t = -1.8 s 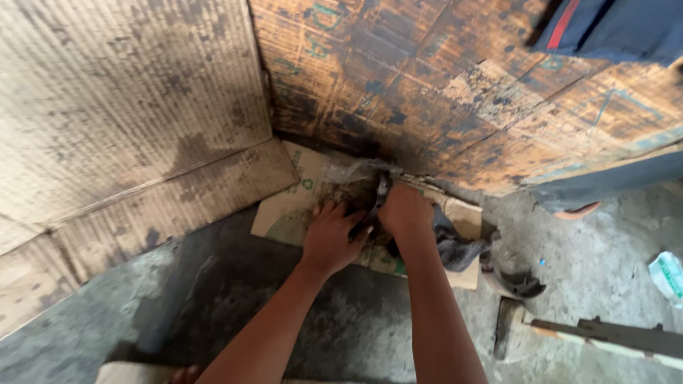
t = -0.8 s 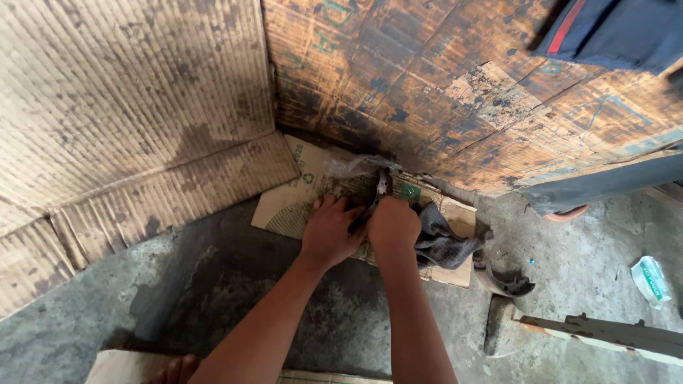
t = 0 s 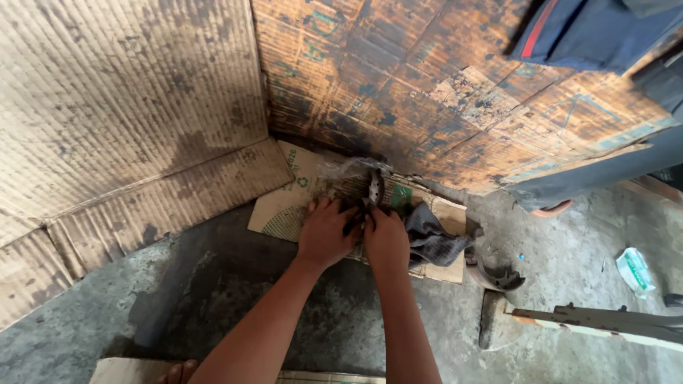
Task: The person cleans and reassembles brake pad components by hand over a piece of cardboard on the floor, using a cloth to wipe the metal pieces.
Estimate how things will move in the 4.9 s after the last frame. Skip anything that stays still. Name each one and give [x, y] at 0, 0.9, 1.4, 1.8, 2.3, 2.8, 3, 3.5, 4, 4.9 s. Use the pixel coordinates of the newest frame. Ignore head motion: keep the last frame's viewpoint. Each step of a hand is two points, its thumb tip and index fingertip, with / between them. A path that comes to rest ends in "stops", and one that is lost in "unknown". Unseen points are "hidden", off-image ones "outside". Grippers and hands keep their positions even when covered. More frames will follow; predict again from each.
right hand: [369, 217]/[371, 204] [372, 211]/[371, 206] [370, 216]/[374, 202] [370, 219]/[373, 201] [365, 213]/[365, 205] [369, 218]/[373, 197] [368, 221]/[374, 199] [369, 221]/[374, 196] [374, 209]/[374, 194] [385, 209]/[392, 199]

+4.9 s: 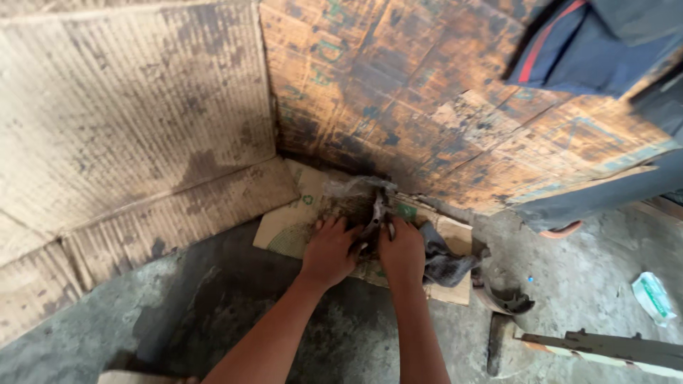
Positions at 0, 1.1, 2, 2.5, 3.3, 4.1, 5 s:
curved metal brake shoe: [377, 214] [377, 215] [379, 197] [374, 210] [374, 208] [374, 213] [375, 217]
dark grey cloth: [445, 262] [445, 262] [445, 262] [445, 262] [445, 262] [413, 258] [411, 259]
right hand: [385, 226]/[391, 216] [430, 223]/[435, 217] [360, 235]/[362, 222] [281, 257]/[304, 269] [323, 229]/[320, 239] [432, 238]/[440, 237] [426, 245]/[438, 246]

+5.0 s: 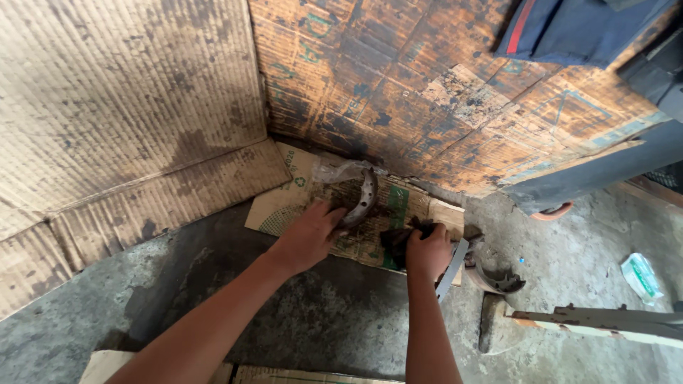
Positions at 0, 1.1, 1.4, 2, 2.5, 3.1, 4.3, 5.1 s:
dark grey cloth: [403, 242] [441, 235] [402, 238] [429, 234] [415, 241] [453, 218] [416, 241] [409, 243]
right hand: [419, 229]/[431, 230] [472, 229]/[477, 228] [427, 206]/[431, 210] [468, 225]/[470, 219] [447, 225]/[452, 227] [496, 192]/[501, 189] [363, 208]/[372, 200] [362, 209]/[366, 215]

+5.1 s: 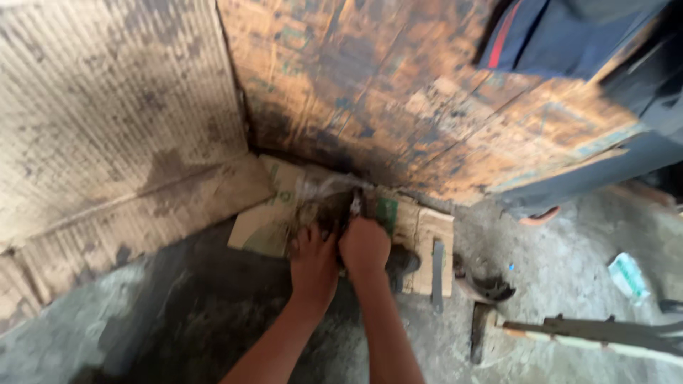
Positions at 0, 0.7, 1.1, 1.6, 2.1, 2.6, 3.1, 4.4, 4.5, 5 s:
dark grey cloth: [400, 262] [395, 269] [412, 280] [422, 281] stops
small dark scraping tool: hidden hidden [386, 246] [395, 229] [353, 219] [358, 206] [359, 220] [361, 221] [356, 226] [361, 221]
right hand: [352, 226]/[356, 231] [433, 229]/[437, 225] [449, 252]/[463, 254] [389, 228]/[400, 227] [352, 217]/[360, 215] [357, 214]/[363, 213] [358, 218]/[363, 212] [356, 220]/[364, 217] stops

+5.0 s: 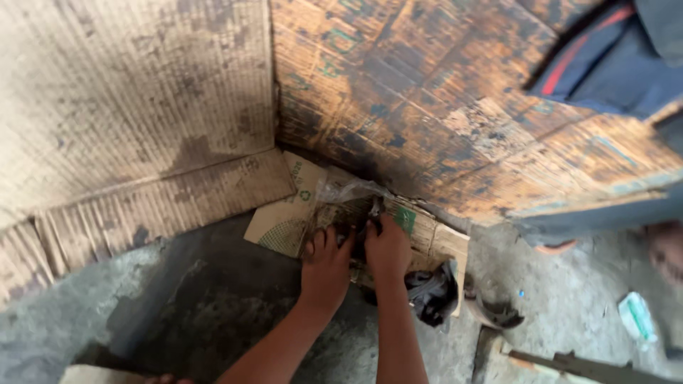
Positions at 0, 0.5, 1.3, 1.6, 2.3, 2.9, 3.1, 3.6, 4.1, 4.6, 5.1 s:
small dark scraping tool: [377, 225] [369, 227] [368, 229] [373, 223] [381, 212] [374, 223] [375, 220] [385, 215] [376, 221] [378, 211] [447, 246]
right hand: [366, 225]/[375, 222] [369, 223]/[376, 219] [368, 226]/[370, 222] [370, 224]/[371, 224] [375, 219]/[383, 224] [373, 227]/[376, 223] [379, 220]/[381, 215] [384, 224]/[387, 218] [384, 219]/[385, 210] [377, 215]/[378, 203] [444, 233]/[443, 231]

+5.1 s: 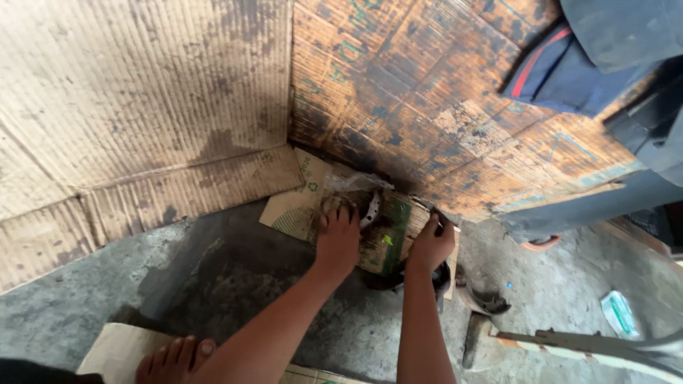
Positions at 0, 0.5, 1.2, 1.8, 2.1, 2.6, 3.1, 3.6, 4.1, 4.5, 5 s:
curved metal brake shoe: [371, 210] [359, 222] [369, 211] [367, 213] [368, 212] [364, 216] [365, 213] [371, 216] [373, 212] [375, 216] [362, 216]
small dark scraping tool: [438, 224] [442, 224] [380, 229] [391, 212] [390, 214] [396, 215] [394, 213] [398, 221] [404, 231] [414, 235] [426, 223]
left hand: [357, 237]/[355, 211] [349, 208]/[337, 191] [364, 210]/[358, 198] [366, 224]/[374, 197] [364, 224]/[369, 199] [366, 247]/[367, 199] [369, 245]/[369, 196] [367, 249]/[368, 198] [368, 247]/[374, 198] [378, 243]/[363, 200] [351, 222]/[328, 211]
right hand: [435, 214]/[435, 213] [440, 220]/[439, 218] [375, 229]/[376, 218] [382, 217]/[382, 209] [383, 218]/[385, 216] [383, 217]/[385, 213] [388, 220]/[386, 212] [396, 217]/[396, 215] [397, 226]/[399, 220] [411, 228]/[407, 225] [428, 225]/[422, 225]

